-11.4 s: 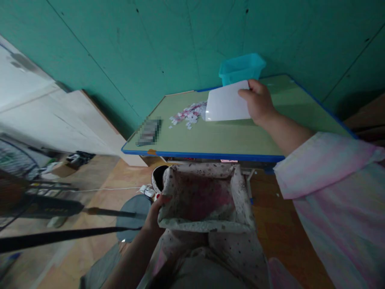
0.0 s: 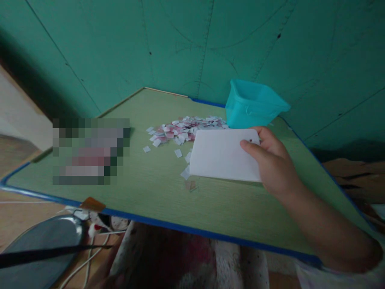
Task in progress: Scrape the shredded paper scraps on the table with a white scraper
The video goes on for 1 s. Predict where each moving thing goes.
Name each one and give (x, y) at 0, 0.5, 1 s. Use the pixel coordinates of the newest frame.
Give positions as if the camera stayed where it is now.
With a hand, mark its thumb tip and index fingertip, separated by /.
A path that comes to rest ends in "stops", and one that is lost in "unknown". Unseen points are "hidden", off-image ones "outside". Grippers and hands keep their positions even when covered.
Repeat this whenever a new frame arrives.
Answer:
right hand: (239, 141)/(242, 136) (246, 137)/(249, 131) (244, 140)/(249, 133)

